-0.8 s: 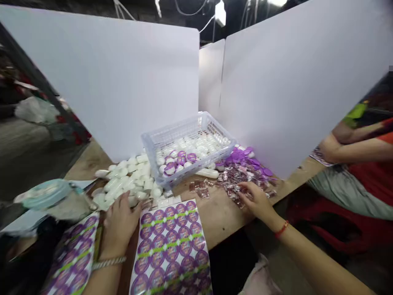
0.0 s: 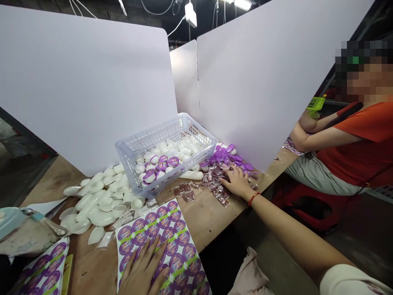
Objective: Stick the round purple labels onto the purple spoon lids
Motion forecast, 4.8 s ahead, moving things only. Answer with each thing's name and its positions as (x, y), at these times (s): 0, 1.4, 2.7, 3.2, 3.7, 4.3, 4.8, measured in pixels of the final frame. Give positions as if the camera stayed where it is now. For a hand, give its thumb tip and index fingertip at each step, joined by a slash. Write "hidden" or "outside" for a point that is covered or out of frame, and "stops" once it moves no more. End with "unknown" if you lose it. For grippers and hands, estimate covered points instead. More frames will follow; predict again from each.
small clear packet with white contents: hidden hidden (209, 186) (164, 201) (114, 217) stops
small clear packet with white contents: hidden hidden hidden hidden (231, 170) (191, 192) (120, 231)
left hand: (157, 269)/(165, 246) (161, 265)/(163, 244) (170, 244)/(160, 223) unknown
right hand: (220, 178)/(223, 170) (212, 183)/(213, 173) (202, 189)/(203, 189) (233, 175)/(232, 174) (233, 172)/(233, 175) (213, 182)/(211, 177) (223, 180)/(221, 173)

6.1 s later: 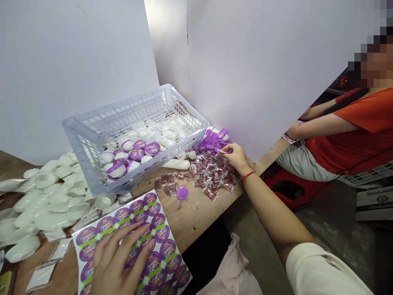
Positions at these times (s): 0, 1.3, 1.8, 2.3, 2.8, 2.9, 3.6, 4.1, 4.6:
bunch of purple spoon lids: hidden (240, 155) (238, 154) (235, 154) (233, 154) (234, 155) (238, 150) (237, 140) (182, 192)
small clear packet with white contents: (222, 152) (61, 250) stops
left hand: (147, 246)/(148, 230) (115, 241)/(114, 222) (137, 247)/(140, 231) (139, 247)/(143, 233) (140, 247)/(145, 236) stops
right hand: (217, 152)/(223, 153) (237, 167)/(233, 164) (236, 163)/(237, 151) (232, 158)/(233, 154) (230, 158)/(231, 155) (230, 157)/(231, 155) (232, 152)/(235, 150) (232, 145)/(235, 139) (179, 202)/(172, 178)

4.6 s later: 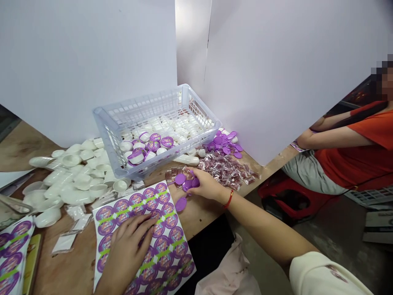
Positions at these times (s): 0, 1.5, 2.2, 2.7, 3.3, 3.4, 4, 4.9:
bunch of purple spoon lids: (216, 143) (213, 141) (215, 141) (225, 141) (191, 185) (187, 191) (180, 203) (180, 203)
right hand: (187, 193)/(182, 171) (211, 141)/(213, 139) (209, 144)/(211, 143) (226, 138)/(229, 138) (194, 180)/(196, 179) (189, 186)/(192, 186) (180, 182)/(179, 172) (177, 187)/(177, 164)

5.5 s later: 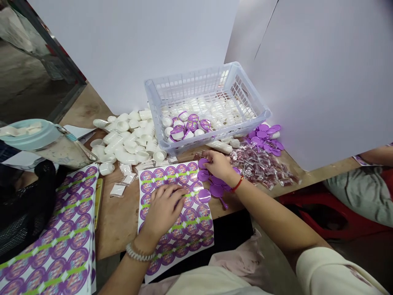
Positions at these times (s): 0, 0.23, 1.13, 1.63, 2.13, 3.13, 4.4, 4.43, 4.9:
bunch of purple spoon lids: (216, 186) (216, 186) (216, 186) (223, 176) (221, 177) (221, 177) (221, 177) (221, 177) hidden
bunch of purple spoon lids: hidden hidden (264, 134) (264, 134) (263, 132) (256, 135) (269, 144) (266, 146) (208, 171)
left hand: (181, 197)/(187, 193) (181, 197)/(187, 192) (181, 196)/(185, 188) (175, 201)/(181, 188) (174, 202)/(181, 190) (174, 201)/(180, 189) (175, 201)/(180, 189) stops
right hand: (205, 164)/(203, 159) (204, 160)/(202, 163) (212, 160)/(213, 160) (205, 212)/(199, 184) (261, 139)/(268, 122) (253, 134)/(254, 131) (272, 137)/(278, 134) (264, 143)/(270, 139) (206, 174)/(204, 161)

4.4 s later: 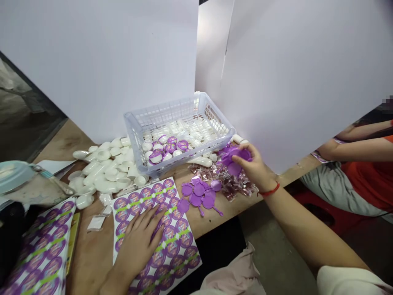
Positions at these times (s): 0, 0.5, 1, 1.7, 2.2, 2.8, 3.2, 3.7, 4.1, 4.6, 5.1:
bunch of purple spoon lids: (235, 158) (191, 187) (196, 191) stops
white plastic spoon: hidden hidden (237, 139) (233, 134) (236, 114) hidden hidden hidden hidden hidden hidden
right hand: (230, 156)/(236, 152) (187, 191)/(185, 179) (233, 149)/(233, 144) (226, 142)/(228, 138) (231, 118)/(233, 112) (231, 141)/(229, 139) (228, 143)/(231, 142) (213, 173)/(210, 167) (226, 167)/(225, 160) (227, 150)/(228, 147) (228, 148)/(230, 146)

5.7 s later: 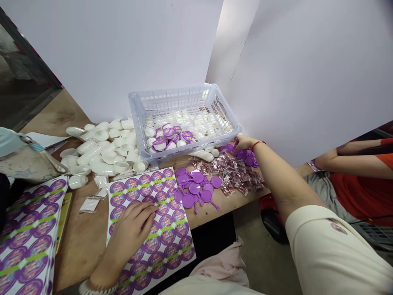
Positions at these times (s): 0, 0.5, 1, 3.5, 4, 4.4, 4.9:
bunch of purple spoon lids: (237, 147) (245, 141) (227, 159) hidden hidden hidden hidden
left hand: (152, 214)/(158, 209) (153, 214)/(158, 209) (154, 214)/(159, 209) (123, 175)/(126, 168) (125, 176)/(128, 169) (135, 191)/(137, 182) (151, 213)/(158, 206)
right hand: (230, 145)/(231, 143) (239, 139)/(245, 133) (229, 159)/(238, 147) unknown

